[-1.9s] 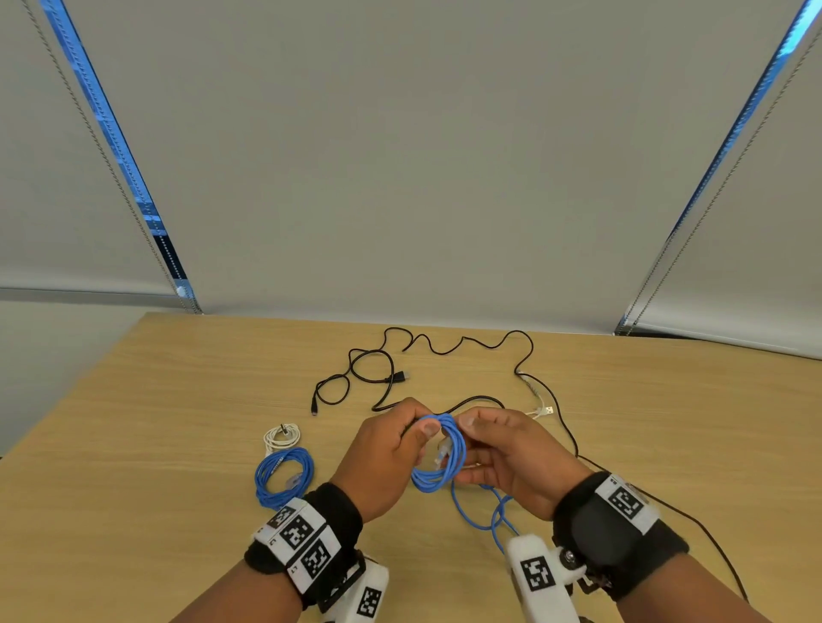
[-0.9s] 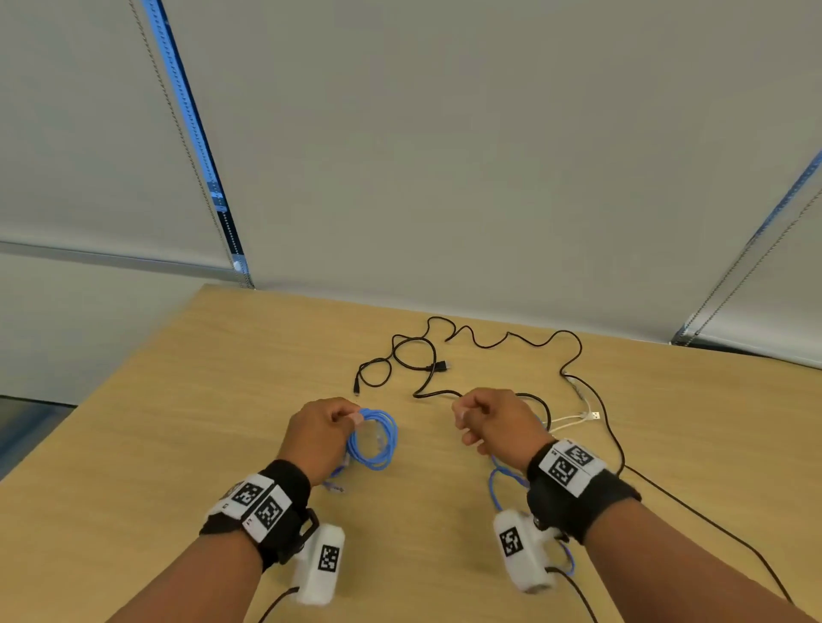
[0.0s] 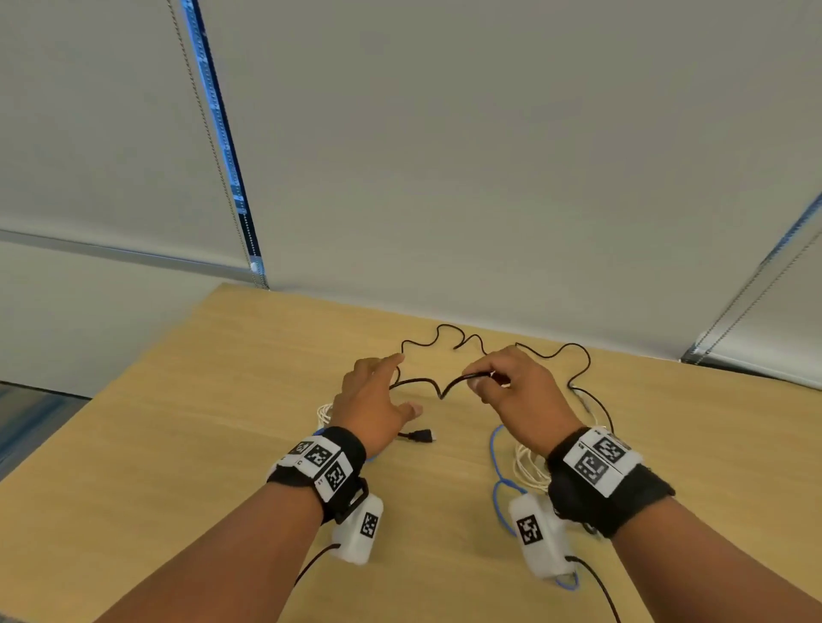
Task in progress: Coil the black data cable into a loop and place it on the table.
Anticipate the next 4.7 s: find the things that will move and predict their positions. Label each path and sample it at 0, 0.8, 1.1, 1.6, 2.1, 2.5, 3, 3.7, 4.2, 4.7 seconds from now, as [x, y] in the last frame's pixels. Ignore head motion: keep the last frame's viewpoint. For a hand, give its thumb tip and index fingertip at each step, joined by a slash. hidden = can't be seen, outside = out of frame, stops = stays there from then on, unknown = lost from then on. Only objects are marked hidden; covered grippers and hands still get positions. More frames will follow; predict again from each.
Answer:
thick black data cable: [450, 387] [512, 363] [487, 396] [485, 345] [497, 351] [571, 295] [554, 340] [541, 391] [504, 408] [517, 387]
left hand: [417, 402]/[401, 355] [472, 368]/[491, 381] [441, 395]/[447, 411] [342, 326]/[348, 344] [313, 320]/[325, 335] [549, 390]/[544, 352] [500, 371]/[498, 406] [430, 411]/[436, 420] [486, 410]/[498, 417] [454, 401]/[464, 426]
right hand: [473, 378]/[464, 377] [529, 385]/[515, 394] [508, 397]/[509, 408] [614, 356]/[613, 369] [625, 367]/[625, 380] [595, 300]/[588, 309] [586, 297]/[586, 299] [622, 376]/[643, 406] [510, 409]/[506, 422] [547, 393]/[540, 407]

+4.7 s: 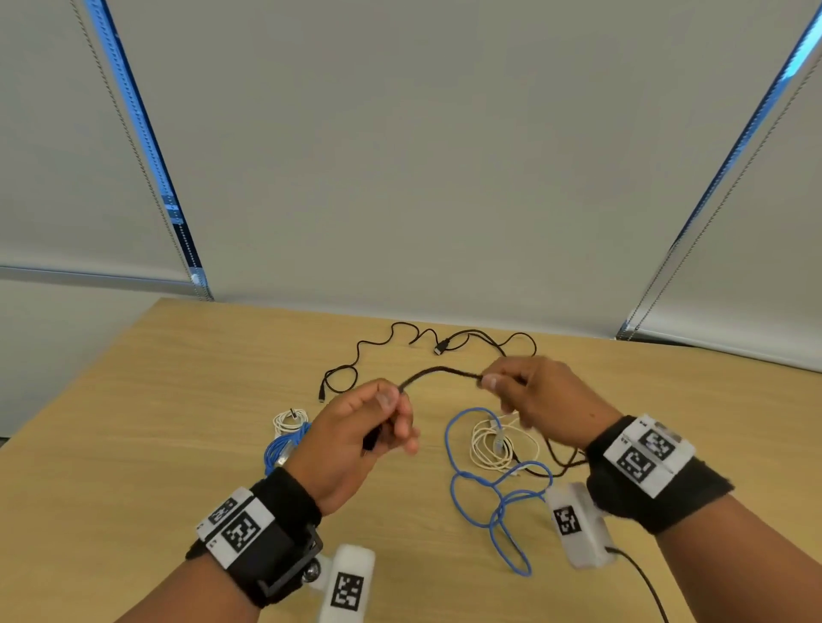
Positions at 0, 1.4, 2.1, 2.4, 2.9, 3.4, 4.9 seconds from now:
thick black data cable: [456, 372] [431, 369] [458, 396] [443, 368] [402, 327] [467, 374] [460, 395]
left hand: [397, 392]/[408, 415] [402, 339]/[414, 375] [441, 377]/[451, 412] [414, 346]/[420, 378] [400, 280]/[409, 297] [444, 368]/[457, 403] [430, 377]/[439, 400]
right hand: [485, 375]/[480, 389] [451, 446]/[455, 449] [464, 371]/[455, 381] [480, 358]/[473, 369] [440, 425]/[426, 436] [508, 347]/[488, 360] [476, 379]/[470, 390]

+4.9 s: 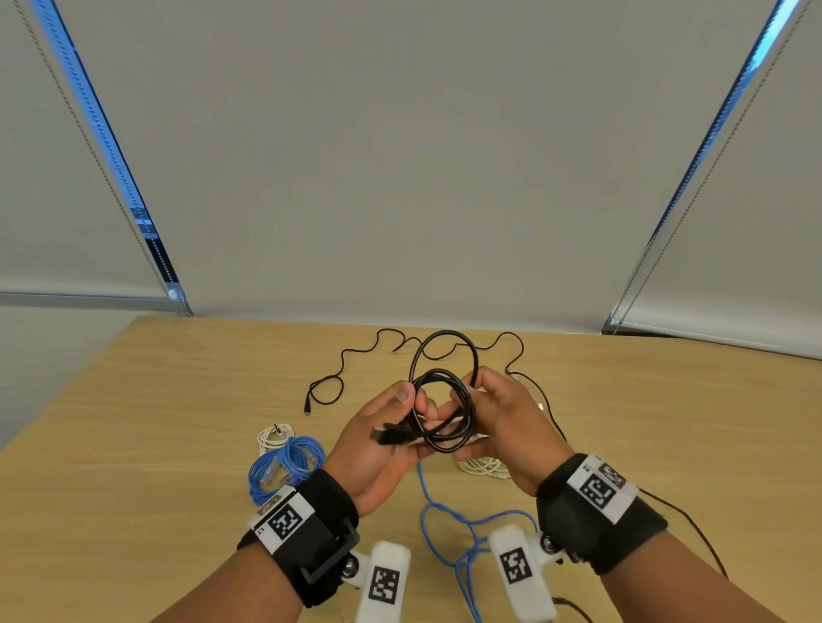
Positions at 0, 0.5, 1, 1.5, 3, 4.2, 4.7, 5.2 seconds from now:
thick black data cable: [443, 403] [437, 367] [401, 394] [435, 447] [424, 427] [426, 431] [412, 450] [412, 447]
left hand: [411, 387]/[421, 411] [403, 391]/[419, 397] [389, 373]/[398, 385] [422, 388]/[435, 437] [395, 361]/[428, 394] [421, 424]/[425, 429] [402, 442]/[414, 437] [402, 436]/[409, 416]
right hand: [459, 386]/[453, 398] [403, 434]/[409, 393] [383, 509]/[361, 475] [451, 373]/[459, 363] [432, 424]/[433, 400] [435, 418]/[435, 424] [428, 444]/[417, 446] [436, 435]/[430, 435]

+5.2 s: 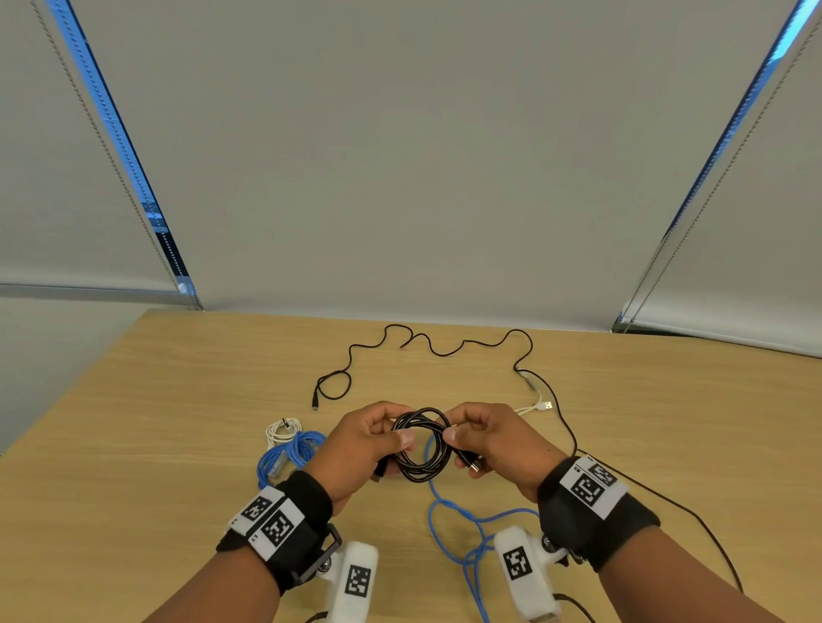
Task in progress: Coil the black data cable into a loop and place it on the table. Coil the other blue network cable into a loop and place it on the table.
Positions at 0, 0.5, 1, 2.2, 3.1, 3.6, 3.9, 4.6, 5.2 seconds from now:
thick black data cable: [421, 444] [411, 436] [413, 447] [326, 437] [304, 442] stops
blue network cable: [467, 533] [467, 533] [467, 533] [467, 533] [455, 476] [437, 442] [438, 428] [457, 463] [443, 427]
left hand: [410, 432]/[417, 413] [405, 423]/[417, 388] [407, 419]/[424, 406] [298, 426]/[311, 424] [439, 462]/[440, 444] [408, 389]/[422, 396] [413, 374]/[410, 379] [440, 398]/[452, 409] [405, 388]/[410, 397]
right hand: [445, 432]/[438, 432] [445, 428]/[440, 422] [448, 418]/[444, 410] [474, 463]/[470, 472] [453, 456]/[457, 456] [457, 421]/[449, 433] [481, 397]/[475, 419] [453, 427]/[455, 417] [528, 396]/[521, 385]

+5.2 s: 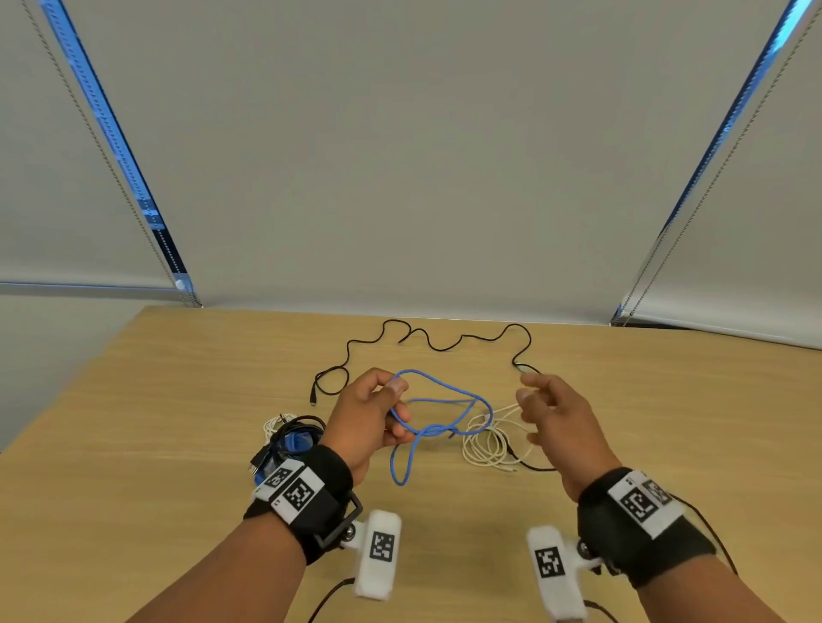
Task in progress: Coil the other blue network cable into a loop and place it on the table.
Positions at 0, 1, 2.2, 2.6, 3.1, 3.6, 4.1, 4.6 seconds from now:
blue network cable: [438, 421] [472, 424] [463, 469] [433, 463] [477, 376] [430, 432] [470, 382] [454, 390]
left hand: [401, 383]/[407, 392] [360, 374]/[374, 373] [460, 403]/[471, 423] [427, 413]/[447, 424] [442, 414]/[446, 434] [376, 321]/[382, 332] [445, 376]/[476, 399] [424, 360]/[439, 390]
right hand: [524, 390]/[518, 379] [572, 377]/[551, 374] [479, 398]/[454, 368] [541, 349]/[523, 334] [505, 362]/[503, 379] [445, 462]/[430, 468] [491, 355]/[468, 359] [476, 389]/[456, 391]

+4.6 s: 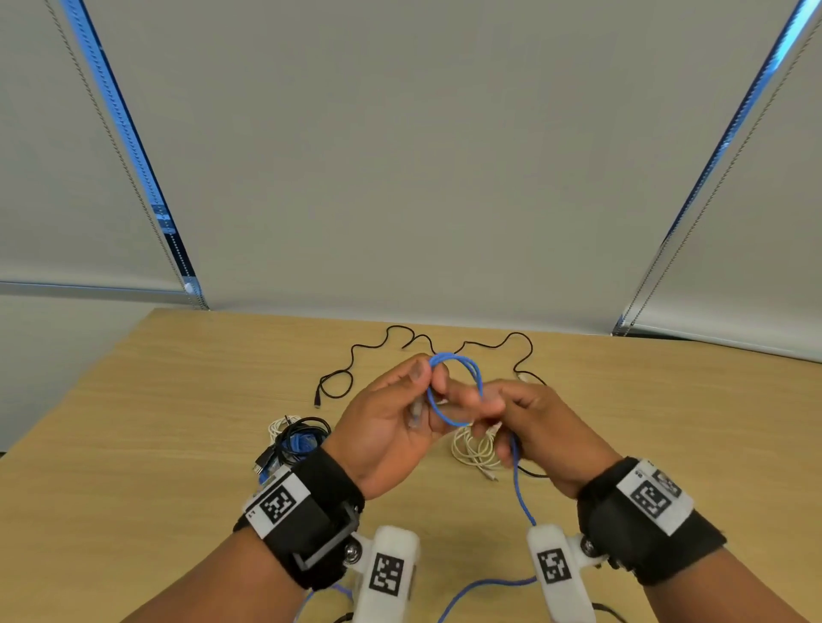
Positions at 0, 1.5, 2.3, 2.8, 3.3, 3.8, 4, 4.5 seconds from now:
blue network cable: [457, 392] [439, 364] [481, 403] [446, 374] [450, 404] [463, 419] [459, 422] [436, 422]
left hand: [429, 361]/[443, 390] [417, 332]/[429, 363] [465, 401]/[470, 431] [415, 339]/[429, 367] [439, 391]/[446, 416] [447, 393]/[461, 408] [445, 397]/[460, 412] [421, 396]/[417, 409]
right hand: [478, 391]/[459, 393] [465, 418]/[449, 406] [487, 380]/[470, 384] [475, 412]/[459, 413] [455, 409]/[463, 431] [469, 389]/[452, 391] [467, 388]/[451, 397] [461, 411]/[461, 420]

